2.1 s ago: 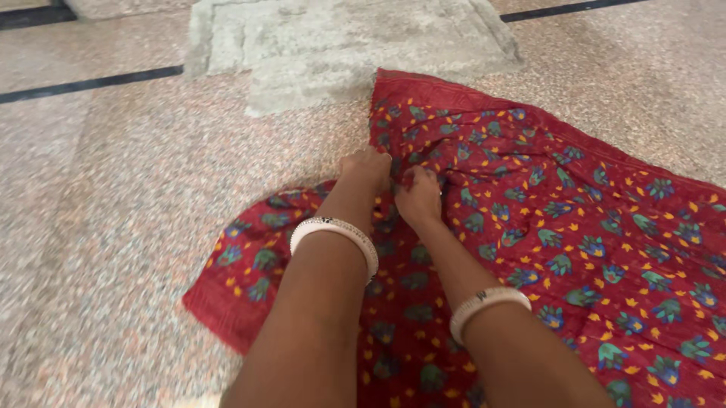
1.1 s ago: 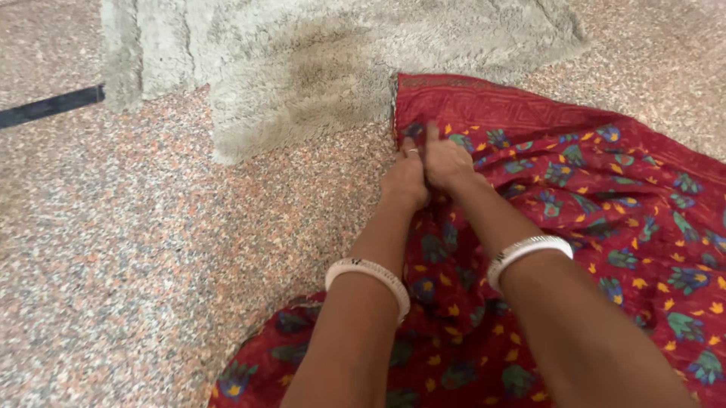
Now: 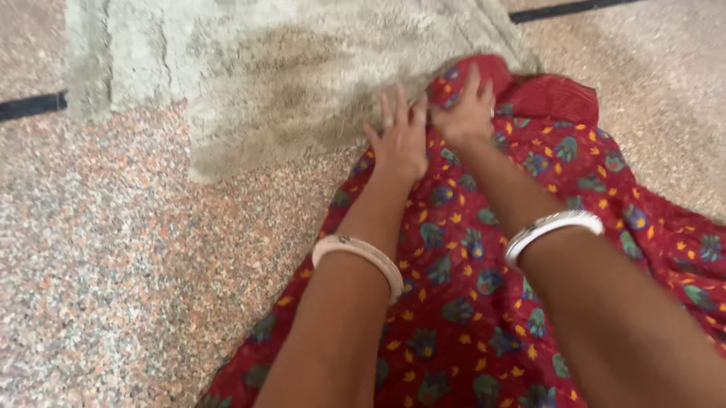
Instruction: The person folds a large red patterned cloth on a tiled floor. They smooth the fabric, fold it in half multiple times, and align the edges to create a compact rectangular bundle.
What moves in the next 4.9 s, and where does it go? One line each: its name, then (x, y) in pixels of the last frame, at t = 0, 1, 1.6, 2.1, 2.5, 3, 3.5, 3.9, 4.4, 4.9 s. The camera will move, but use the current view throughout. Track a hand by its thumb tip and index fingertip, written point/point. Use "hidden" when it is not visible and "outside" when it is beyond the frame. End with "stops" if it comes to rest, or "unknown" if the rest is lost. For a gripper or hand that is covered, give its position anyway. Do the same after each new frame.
red patterned cloth: (476, 266) (471, 274) (488, 292) (494, 295) (510, 297) (516, 231) (487, 277) (517, 268) (517, 307) (554, 367)
left hand: (412, 149)/(419, 93) (391, 183)/(380, 162) (424, 225)/(424, 217) (422, 190)/(387, 172) (428, 199)/(426, 193) (413, 55)/(380, 22) (403, 178)/(386, 139) (362, 210)/(368, 191) (306, 235)/(296, 210) (348, 284)/(367, 229)
right hand: (425, 112)/(477, 65) (421, 185)/(420, 146) (444, 179)/(473, 157) (424, 212)/(436, 205) (488, 208)/(504, 188) (493, 75)/(552, 16) (423, 191)/(453, 165) (403, 219)/(413, 211) (348, 272)/(372, 221) (394, 270)/(444, 240)

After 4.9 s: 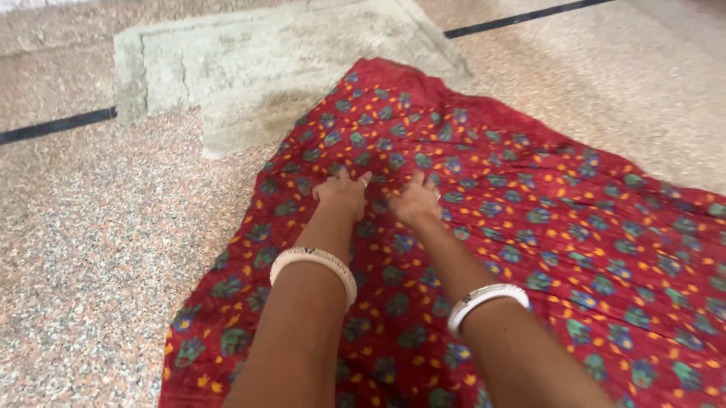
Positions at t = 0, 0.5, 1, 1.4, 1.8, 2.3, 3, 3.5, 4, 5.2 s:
red patterned cloth: (499, 244) (483, 249) (454, 269) (444, 297) (444, 312) (452, 299) (584, 341) (670, 388) outside outside
left hand: (357, 208)/(366, 174) (339, 238)/(347, 184) (277, 293)/(277, 241) (234, 354)/(233, 292) outside/(195, 359) (226, 369)/(226, 367) (341, 228)/(330, 223) (379, 222)/(359, 208) (455, 208)/(419, 179) outside
right hand: (387, 197)/(419, 177) (348, 196)/(383, 174) (297, 267)/(300, 250) (252, 335)/(254, 308) outside/(208, 374) outside/(212, 398) (385, 309)/(339, 263) (439, 336)/(440, 306) (621, 378)/(586, 298) outside

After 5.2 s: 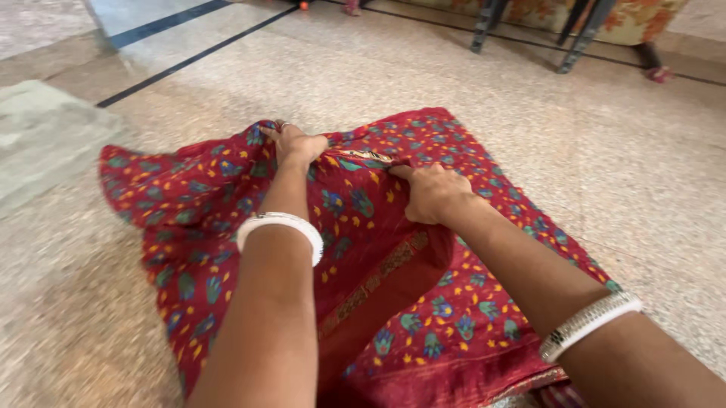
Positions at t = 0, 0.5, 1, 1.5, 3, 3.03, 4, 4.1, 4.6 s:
red patterned cloth: (369, 249) (443, 253) (414, 235) (457, 222) (475, 234) (473, 234) (478, 222) (469, 221) (456, 221)
left hand: (324, 139)/(275, 123) (456, 129)/(407, 88) (530, 151)/(490, 103) (601, 177)/(575, 118) (641, 295)/(651, 250) (635, 291)/(647, 247) (372, 207)/(370, 176) (355, 212)/(351, 180) (356, 216)/(350, 188)
right hand: (413, 209)/(392, 165) (553, 219)/(526, 173) (641, 245)/(596, 206) (711, 292)/(672, 252) (692, 321)/(706, 299) (680, 312)/(695, 291) (389, 218)/(395, 195) (369, 223)/(377, 201) (352, 241)/(376, 212)

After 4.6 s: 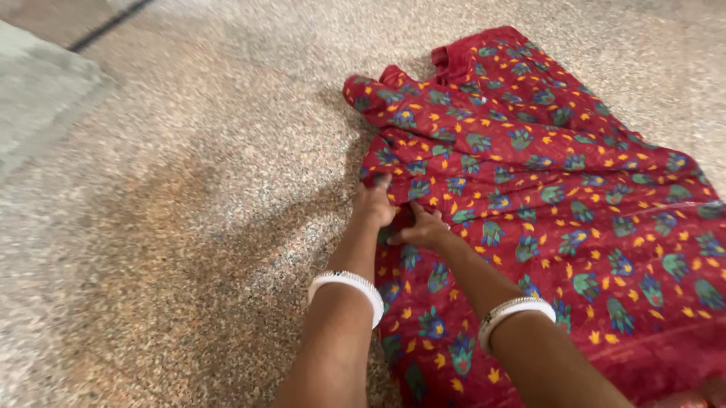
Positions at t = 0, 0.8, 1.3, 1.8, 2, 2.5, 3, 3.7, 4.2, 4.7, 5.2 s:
red patterned cloth: (528, 221) (488, 180) (427, 196) (425, 168) (397, 188) (425, 182) (408, 172) (405, 166) (396, 164) (397, 172) (404, 168)
left hand: (395, 210)/(386, 173) (347, 157)/(344, 147) (327, 176)/(316, 164) (337, 151)/(318, 145) (340, 144)/(328, 131) (382, 121)/(375, 112) (348, 129)/(343, 109) (347, 121)/(340, 91) (355, 103)/(356, 86) (370, 103)/(379, 99) (329, 132)/(310, 115)
right hand: (392, 243)/(416, 200) (358, 208)/(359, 168) (366, 148)/(365, 119) (351, 168)/(348, 158) (361, 161)/(354, 156) (418, 121)/(414, 117) (381, 128)/(388, 93) (374, 138)/(375, 114) (382, 89)/(370, 110) (431, 77)/(437, 59) (379, 133)/(372, 98)

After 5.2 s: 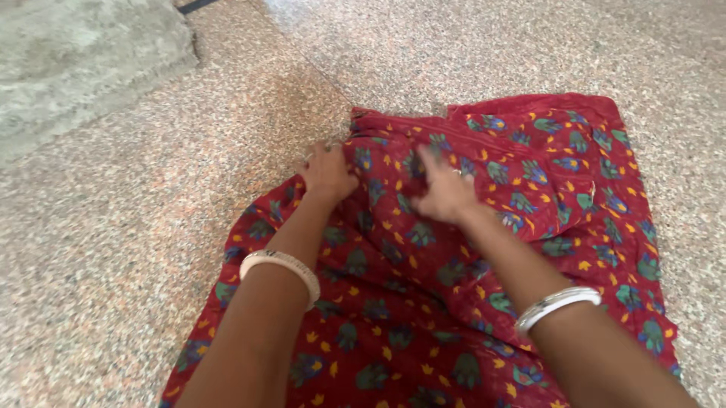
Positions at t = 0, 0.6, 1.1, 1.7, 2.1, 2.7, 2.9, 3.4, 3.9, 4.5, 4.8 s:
red patterned cloth: (431, 266) (428, 263) (410, 264) (425, 272) (434, 281) (417, 261) (406, 241) (400, 222) (415, 229) (410, 236) (407, 242)
left hand: (353, 178)/(339, 147) (393, 218)/(428, 186) (378, 186)/(371, 161) (356, 223)/(370, 184) (340, 224)/(349, 204) (309, 167)/(310, 161) (292, 143)/(288, 138) (280, 146)/(246, 120) (424, 152)/(424, 134) (419, 112)/(398, 128) (432, 87)/(419, 125)
right hand: (416, 206)/(429, 152) (490, 154)/(504, 133) (436, 173)/(451, 161) (426, 196)/(464, 189) (441, 163)/(454, 162) (421, 150)/(441, 131) (393, 102)/(405, 90) (350, 127)/(358, 84) (500, 156)/(528, 155) (458, 171)/(447, 153) (446, 215)/(451, 203)

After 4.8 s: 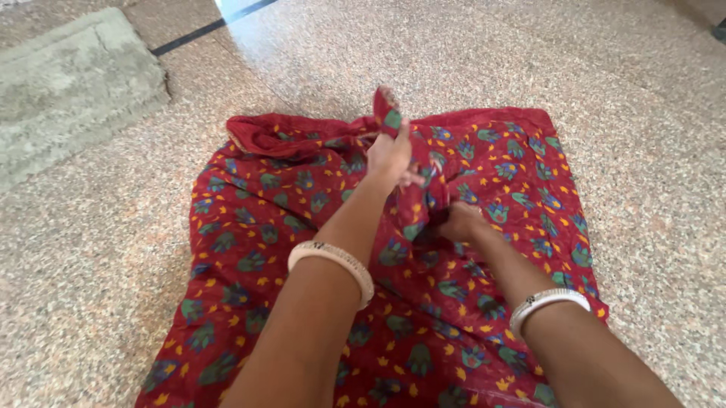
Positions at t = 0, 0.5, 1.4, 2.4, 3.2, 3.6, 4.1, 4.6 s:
red patterned cloth: (397, 261) (450, 225) (412, 228) (414, 235) (411, 237) (416, 248) (420, 218) (407, 229)
left hand: (405, 115)/(399, 150) (521, 48)/(510, 45) (544, 211)/(550, 164) (506, 222)/(517, 190) (376, 186)/(361, 141) (342, 181)/(316, 143) (320, 113)/(315, 102) (365, 188)/(347, 147)
right hand: (433, 232)/(438, 221) (562, 149)/(574, 156) (583, 207)/(587, 202) (537, 207)/(554, 181) (398, 155)/(415, 160) (430, 184)/(435, 164) (426, 124)/(441, 110) (396, 162)/(418, 137)

